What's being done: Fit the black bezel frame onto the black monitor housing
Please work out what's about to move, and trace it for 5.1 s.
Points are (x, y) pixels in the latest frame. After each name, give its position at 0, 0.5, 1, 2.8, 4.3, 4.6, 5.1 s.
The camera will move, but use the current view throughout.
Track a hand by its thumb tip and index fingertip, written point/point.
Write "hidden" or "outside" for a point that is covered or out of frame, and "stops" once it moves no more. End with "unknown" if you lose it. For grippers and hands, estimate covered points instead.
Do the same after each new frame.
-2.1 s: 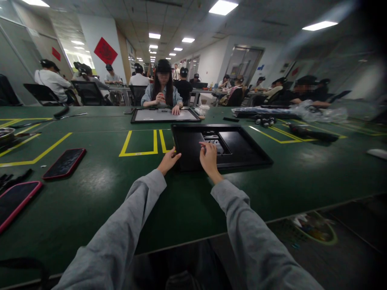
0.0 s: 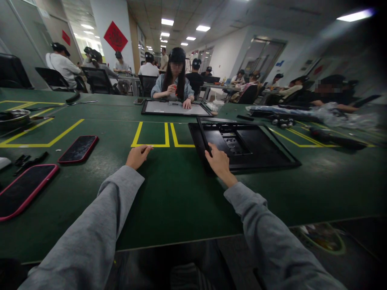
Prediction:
black bezel frame: (247, 144) (247, 145) (247, 144) (186, 151) (168, 149) stops
black monitor housing: (233, 147) (233, 147) (233, 147) (175, 151) (169, 152) stops
right hand: (207, 152)/(209, 144) (203, 150)/(203, 144) (199, 160)/(197, 148) (205, 158)/(203, 148) (224, 149)/(222, 142) (222, 150)/(222, 144) (222, 153)/(220, 147)

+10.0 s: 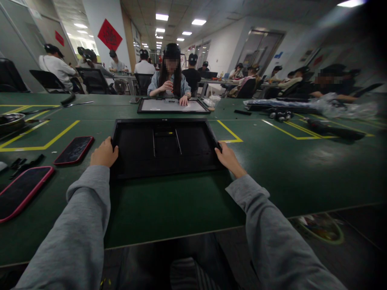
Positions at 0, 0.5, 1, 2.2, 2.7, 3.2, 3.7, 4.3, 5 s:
black bezel frame: (164, 147) (164, 147) (164, 147) (164, 147) (164, 147) (167, 123) (165, 132) (165, 144) (166, 147)
left hand: (118, 146)/(110, 138) (117, 146)/(110, 138) (118, 146)/(110, 138) (118, 146)/(110, 138) (115, 145)/(111, 139) (100, 131)/(87, 116) (107, 136)/(98, 122) (115, 143)/(109, 135) (115, 145)/(113, 136)
right hand: (216, 148)/(217, 142) (216, 149)/(217, 142) (216, 149)/(217, 142) (216, 148)/(217, 142) (218, 148)/(217, 142) (230, 138)/(230, 133) (225, 139)/(223, 138) (220, 145)/(218, 144) (218, 147)/(217, 146)

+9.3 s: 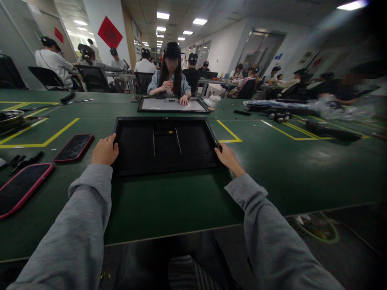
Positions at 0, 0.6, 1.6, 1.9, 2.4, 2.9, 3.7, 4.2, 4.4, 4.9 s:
black bezel frame: (165, 145) (165, 145) (165, 145) (165, 145) (165, 139) (166, 127) (165, 141) stops
left hand: (117, 144)/(115, 134) (117, 144)/(115, 134) (117, 144)/(115, 134) (116, 144)/(115, 134) (113, 139)/(112, 128) (106, 131)/(94, 118) (115, 141)/(116, 132) (115, 142)/(118, 135) stops
right hand: (216, 148)/(216, 145) (216, 149)/(216, 145) (216, 148)/(216, 144) (217, 148)/(216, 145) (219, 145)/(219, 143) (227, 137)/(227, 135) (219, 145)/(218, 144) stops

